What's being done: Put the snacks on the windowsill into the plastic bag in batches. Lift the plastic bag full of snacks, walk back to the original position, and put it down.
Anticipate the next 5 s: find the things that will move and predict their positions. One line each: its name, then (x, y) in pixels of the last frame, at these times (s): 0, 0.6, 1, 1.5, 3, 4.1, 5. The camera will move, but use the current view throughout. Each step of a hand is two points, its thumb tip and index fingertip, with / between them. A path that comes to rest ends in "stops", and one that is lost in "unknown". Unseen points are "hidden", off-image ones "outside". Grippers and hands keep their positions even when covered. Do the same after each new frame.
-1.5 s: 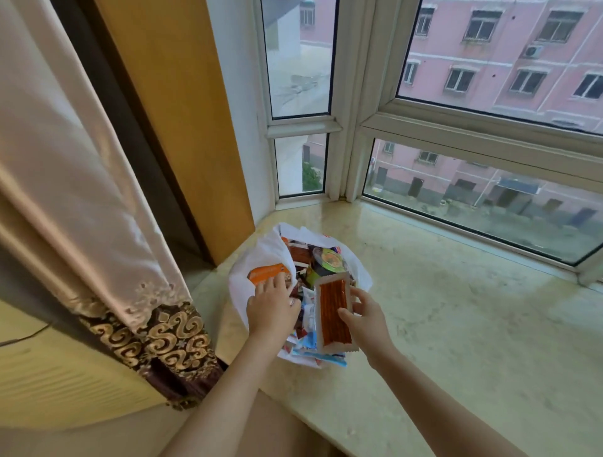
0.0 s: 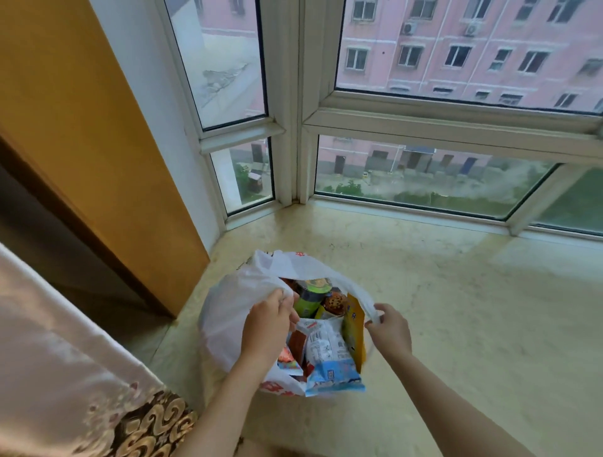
white plastic shopping bag with red lettering: (287, 322) (329, 306) (379, 313) (378, 315) (389, 307) outside hidden
left hand: (288, 294)/(294, 313) (296, 202)/(303, 205) (316, 209)/(325, 218) (317, 238)/(328, 238) (346, 242)/(356, 248) unknown
right hand: (370, 323)/(373, 308) (401, 229)/(404, 216) (454, 255)/(456, 232) (458, 263)/(467, 243) (465, 266)/(462, 241) outside unknown

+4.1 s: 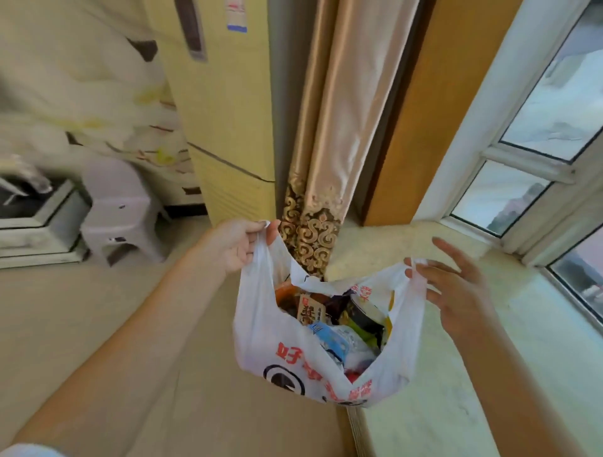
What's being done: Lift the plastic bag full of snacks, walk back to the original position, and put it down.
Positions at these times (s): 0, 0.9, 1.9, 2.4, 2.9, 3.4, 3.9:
white plastic shopping bag with red lettering: (325, 335) outside outside (29, 143) (72, 144) (77, 149) (77, 149)
left hand: (269, 226)/(280, 228) outside outside outside/(7, 128) (46, 137)/(51, 141) (60, 141)/(63, 142) (64, 143)/(62, 144)
right hand: (418, 267)/(431, 238) (47, 218)/(63, 192) (29, 144)/(33, 131) (72, 127)/(73, 118) (101, 138)/(104, 133) (104, 140)/(106, 138) (99, 143)/(102, 141)

